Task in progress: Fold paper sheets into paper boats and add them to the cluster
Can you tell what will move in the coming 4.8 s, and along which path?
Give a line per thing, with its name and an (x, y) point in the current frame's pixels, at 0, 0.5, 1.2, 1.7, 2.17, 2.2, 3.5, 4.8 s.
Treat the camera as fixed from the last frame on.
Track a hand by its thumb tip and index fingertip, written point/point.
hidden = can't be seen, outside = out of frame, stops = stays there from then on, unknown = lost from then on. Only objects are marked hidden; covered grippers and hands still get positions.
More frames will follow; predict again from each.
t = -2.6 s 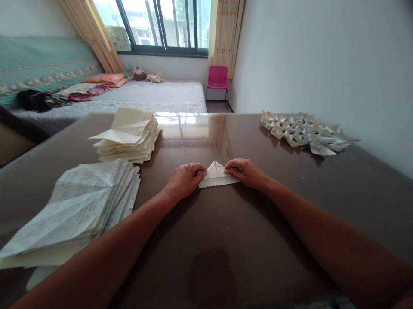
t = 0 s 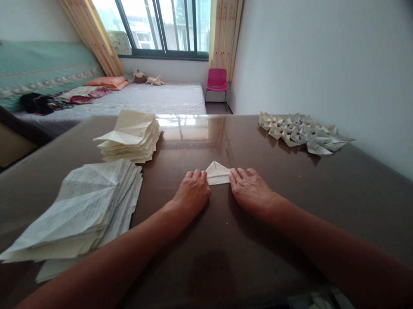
folded cream paper sheet: (217, 174) (216, 174) (218, 173) (221, 177) (223, 174) (224, 176) (216, 180) (225, 178)
left hand: (204, 186)/(204, 184) (202, 185)/(202, 185) (203, 180)/(204, 181) (216, 176)/(214, 178) (217, 183)/(217, 172) (217, 185)/(218, 174) (207, 188)/(208, 186) (212, 186)/(211, 186)
right hand: (236, 186)/(229, 175) (233, 180)/(232, 179) (237, 172)/(238, 175) (229, 167)/(227, 168) (225, 171)/(221, 162) (226, 172)/(221, 165) (227, 181)/(212, 178) (247, 160)/(245, 163)

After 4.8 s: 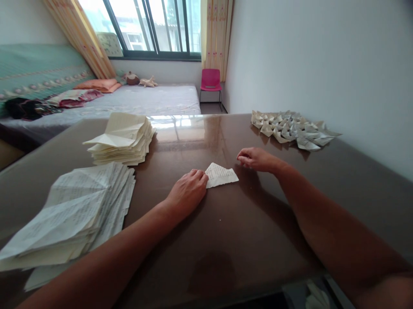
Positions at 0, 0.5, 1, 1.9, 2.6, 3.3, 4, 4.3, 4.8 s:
left hand: (206, 185)/(205, 185) (215, 186)/(217, 179) (212, 187)/(213, 188) (213, 183)/(221, 172) (216, 185)/(225, 177) (218, 186)/(226, 178) (200, 197)/(201, 191) (200, 193)/(203, 188) (203, 191)/(203, 192)
right hand: (239, 158)/(238, 161) (234, 166)/(234, 170) (232, 165)/(235, 170) (228, 178)/(227, 174) (234, 180)/(227, 181) (243, 184)/(232, 186) (231, 186)/(226, 182) (227, 183)/(223, 181) (230, 181)/(232, 186)

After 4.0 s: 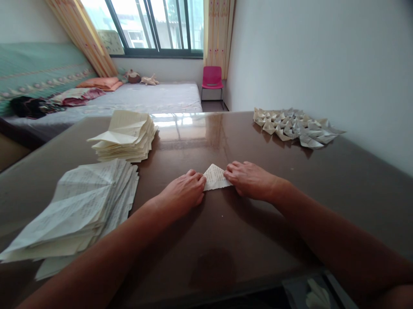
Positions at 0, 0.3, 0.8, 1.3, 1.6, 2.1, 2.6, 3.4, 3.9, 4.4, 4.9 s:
left hand: (203, 194)/(204, 187) (202, 190)/(206, 185) (206, 188)/(205, 189) (206, 178)/(205, 181) (205, 176)/(204, 178) (204, 174)/(203, 174) (214, 185)/(222, 176) (207, 188)/(211, 182) (220, 189)/(222, 173) (220, 194)/(216, 173) (215, 191)/(209, 181)
right hand: (233, 184)/(228, 180) (229, 180)/(225, 178) (232, 178)/(234, 183) (231, 175)/(230, 177) (231, 174)/(229, 175) (231, 172)/(229, 171) (231, 173)/(230, 172) (226, 179)/(229, 178) (229, 177)/(232, 179) (226, 188)/(216, 177) (236, 184)/(236, 188)

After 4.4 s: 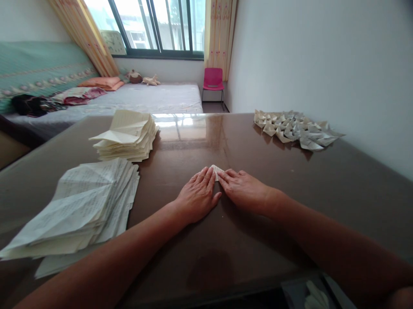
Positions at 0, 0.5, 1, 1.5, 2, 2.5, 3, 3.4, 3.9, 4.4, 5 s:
folded cream paper sheet: (216, 173) (218, 174) (216, 175) (216, 174) (216, 173) (215, 172) (215, 171) (214, 170) (206, 183) (207, 185) (205, 182)
left hand: (220, 195)/(216, 174) (215, 192)/(210, 181) (211, 189)/(205, 189) (205, 185)/(208, 182) (205, 185)/(207, 183) (205, 183)/(206, 183) (212, 180)/(210, 180) (214, 179)/(212, 177) (210, 170)/(210, 172) stops
right hand: (226, 188)/(216, 178) (236, 185)/(236, 189) (231, 181)/(230, 184) (228, 176)/(231, 177) (227, 177)/(229, 177) (228, 176)/(227, 174) (226, 176)/(224, 172) (224, 169)/(225, 170) (220, 171)/(219, 170) stops

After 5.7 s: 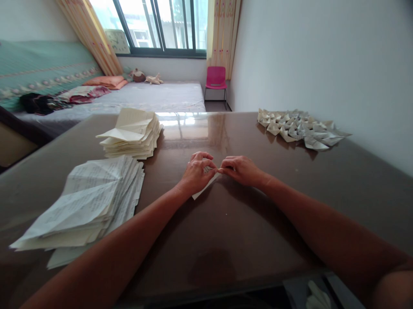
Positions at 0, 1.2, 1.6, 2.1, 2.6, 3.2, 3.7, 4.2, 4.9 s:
folded cream paper sheet: (206, 183) (224, 167) (228, 171) (228, 170) (226, 169) (225, 172) (228, 175) (231, 175) (223, 167)
left hand: (216, 170)/(216, 171) (210, 165)/(210, 166) (214, 167)/(214, 166) (213, 165)/(216, 163) (214, 167)/(214, 169) (217, 168)/(213, 173) (217, 171)/(214, 176) (219, 168)/(214, 177) (211, 164)/(208, 174)
right hand: (219, 171)/(223, 174) (225, 166)/(224, 156) (222, 165)/(224, 165) (223, 162)/(224, 165) (222, 164)/(224, 166) (219, 170)/(221, 170) (221, 170)/(219, 171) (223, 168)/(223, 173) (222, 175)/(214, 157)

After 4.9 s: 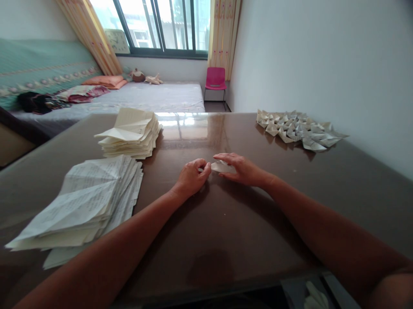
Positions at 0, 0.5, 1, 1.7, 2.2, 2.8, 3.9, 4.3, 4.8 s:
folded cream paper sheet: (221, 167) (221, 168) (221, 167) (217, 167) (218, 171) (218, 175) (221, 176) stops
left hand: (210, 164)/(207, 174) (219, 170)/(213, 166) (218, 170)/(216, 163) (215, 171)/(215, 166) (208, 168)/(210, 162) (211, 172)/(213, 167) (218, 183)/(218, 183) stops
right hand: (220, 176)/(212, 158) (220, 174)/(213, 160) (221, 174)/(213, 161) (220, 170)/(213, 156) (223, 168)/(218, 161) (223, 171)/(217, 164) (230, 176)/(228, 177) (233, 176)/(232, 176) (227, 165)/(221, 166)

